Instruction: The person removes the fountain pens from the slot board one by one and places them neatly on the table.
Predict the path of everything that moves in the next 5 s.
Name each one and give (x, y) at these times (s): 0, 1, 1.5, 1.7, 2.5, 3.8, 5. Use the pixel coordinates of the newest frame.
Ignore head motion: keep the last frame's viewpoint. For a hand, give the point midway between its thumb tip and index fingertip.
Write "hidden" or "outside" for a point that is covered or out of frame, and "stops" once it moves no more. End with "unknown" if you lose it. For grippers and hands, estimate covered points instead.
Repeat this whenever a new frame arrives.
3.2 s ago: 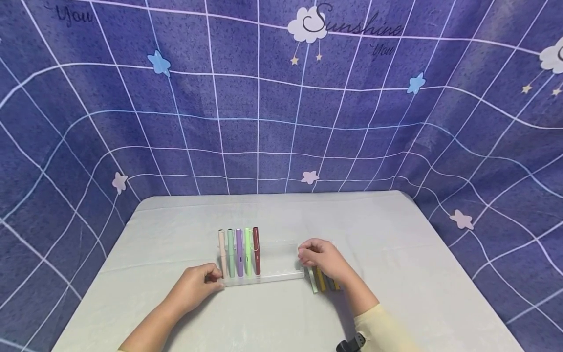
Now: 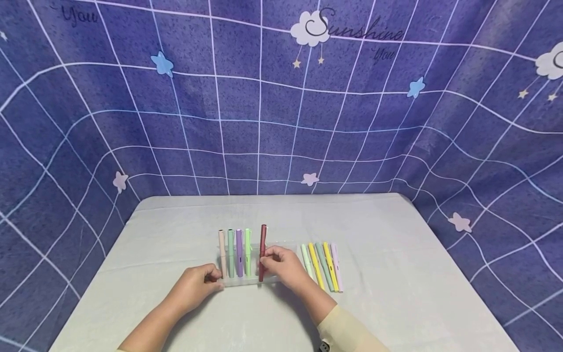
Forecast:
dark red fountain pen: (262, 252) (286, 253) (293, 253) (296, 255) (316, 258) (346, 267) (344, 269)
right hand: (255, 261) (279, 258) (287, 257) (290, 259) (308, 262) (341, 270) (311, 247)

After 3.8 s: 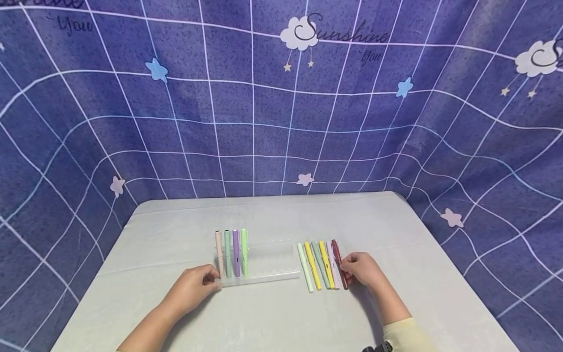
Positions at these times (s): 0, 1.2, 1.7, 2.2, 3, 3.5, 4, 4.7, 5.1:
lime green fountain pen: (245, 252) (245, 252) (245, 252) (245, 252) (245, 252) (246, 248) (249, 253) (264, 253) (271, 252)
right hand: (336, 267) (306, 245) (268, 252) (246, 257) (238, 263) (239, 257) (242, 262) (255, 261) (264, 260)

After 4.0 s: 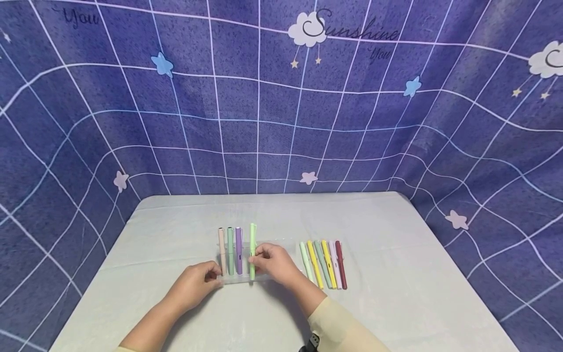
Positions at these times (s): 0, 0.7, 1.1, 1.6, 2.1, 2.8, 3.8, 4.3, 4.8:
lime green fountain pen: (252, 251) (267, 251) (274, 251) (285, 251) (294, 250) (307, 248) (332, 254) (347, 258) (350, 265)
right hand: (245, 260) (258, 259) (267, 259) (276, 257) (285, 256) (299, 254) (325, 258) (338, 263) (344, 268)

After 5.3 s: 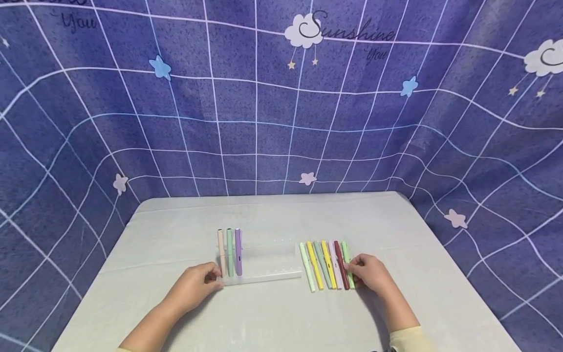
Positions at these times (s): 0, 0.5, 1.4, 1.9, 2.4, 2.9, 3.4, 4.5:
right hand: (343, 267) (338, 248) (288, 250) (266, 255) (246, 258) (234, 259) (232, 262) (242, 262)

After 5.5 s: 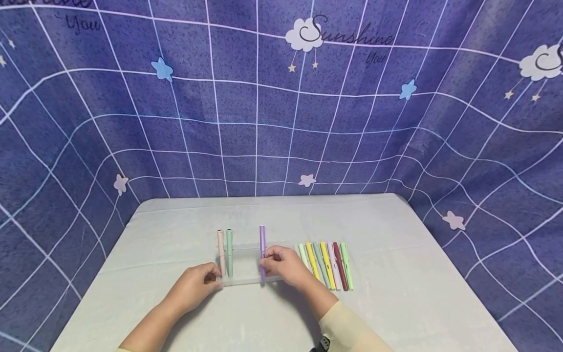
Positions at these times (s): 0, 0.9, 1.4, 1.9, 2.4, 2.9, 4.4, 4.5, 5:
purple fountain pen: (263, 254) (281, 252) (292, 250) (302, 249) (312, 251) (320, 252) (350, 257) (353, 256) (354, 264)
right hand: (256, 262) (273, 259) (285, 256) (295, 255) (305, 256) (313, 258) (342, 262) (345, 263) (349, 269)

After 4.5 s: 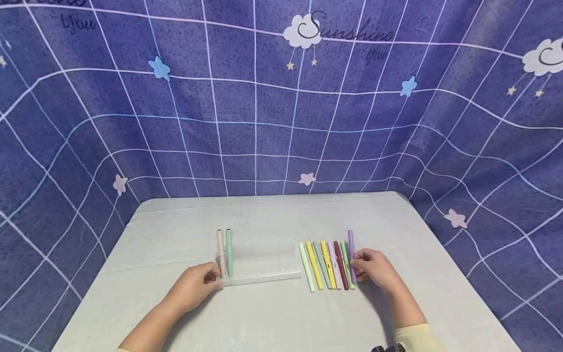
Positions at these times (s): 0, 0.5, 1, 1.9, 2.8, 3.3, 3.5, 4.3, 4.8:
right hand: (346, 262) (350, 269) (350, 269) (325, 243) (272, 254) (247, 256) (241, 257) (224, 261) (224, 262)

